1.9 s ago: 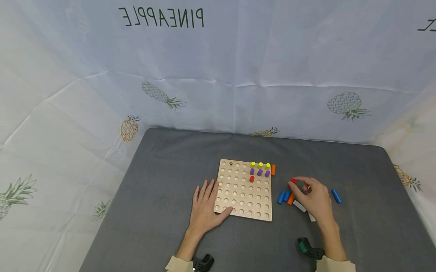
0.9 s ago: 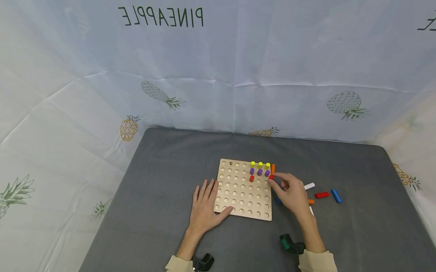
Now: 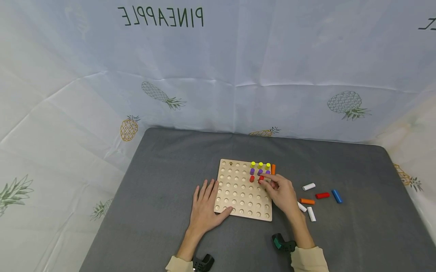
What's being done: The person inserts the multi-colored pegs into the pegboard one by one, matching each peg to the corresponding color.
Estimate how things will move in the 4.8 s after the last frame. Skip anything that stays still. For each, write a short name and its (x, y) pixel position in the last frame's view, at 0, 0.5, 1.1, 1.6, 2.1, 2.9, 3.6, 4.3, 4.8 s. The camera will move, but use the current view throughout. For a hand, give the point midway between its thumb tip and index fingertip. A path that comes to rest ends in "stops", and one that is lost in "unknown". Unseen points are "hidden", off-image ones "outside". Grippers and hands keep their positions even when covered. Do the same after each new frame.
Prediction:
right hand: (262, 181) (260, 182) (259, 182) (259, 182) (259, 182) (272, 178) (287, 186) (305, 193) (315, 199)

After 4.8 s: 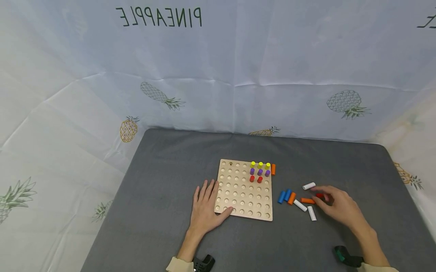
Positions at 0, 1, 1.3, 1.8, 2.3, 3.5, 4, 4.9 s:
red peg: (320, 196) (321, 195) (321, 195) (321, 194) (317, 191) (300, 183) (287, 180) (274, 178)
right hand: (315, 198) (321, 201) (320, 200) (319, 197) (317, 196) (300, 188) (287, 185) (273, 182)

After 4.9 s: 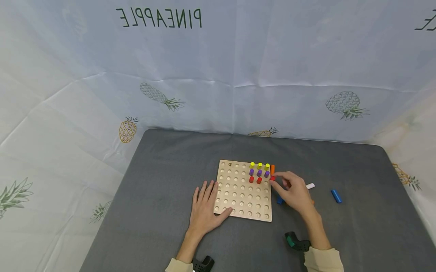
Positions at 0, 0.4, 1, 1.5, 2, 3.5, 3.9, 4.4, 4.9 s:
right hand: (273, 182) (269, 183) (267, 183) (267, 184) (267, 183) (277, 168) (276, 167) (276, 168) (276, 171)

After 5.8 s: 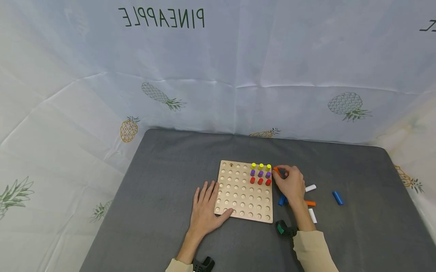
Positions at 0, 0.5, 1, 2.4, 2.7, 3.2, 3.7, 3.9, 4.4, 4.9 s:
orange peg: (277, 171) (278, 167) (276, 166) (252, 184) stops
right hand: (278, 171) (279, 169) (276, 169) (252, 188) stops

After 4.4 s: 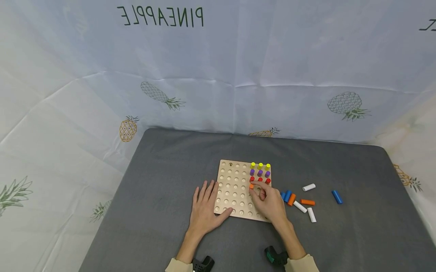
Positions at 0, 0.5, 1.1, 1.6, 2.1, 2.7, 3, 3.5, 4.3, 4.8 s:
orange peg: (292, 199) (292, 199) (292, 199) (292, 199) (291, 198) (293, 193) (293, 192) (293, 193) (291, 188) (291, 186)
right hand: (250, 190) (252, 190) (267, 193) (286, 196) (295, 199) (297, 197) (296, 195) (294, 193) (294, 190) (292, 188)

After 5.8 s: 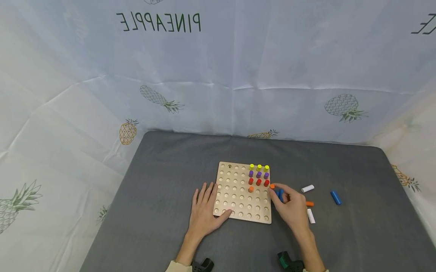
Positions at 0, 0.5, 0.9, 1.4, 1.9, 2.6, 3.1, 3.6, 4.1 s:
orange peg: (272, 187) (266, 187) (263, 188) (260, 189) stops
right hand: (272, 191) (266, 192) (262, 192) (259, 193) (258, 194) (258, 193) (258, 193) (260, 193) (267, 194)

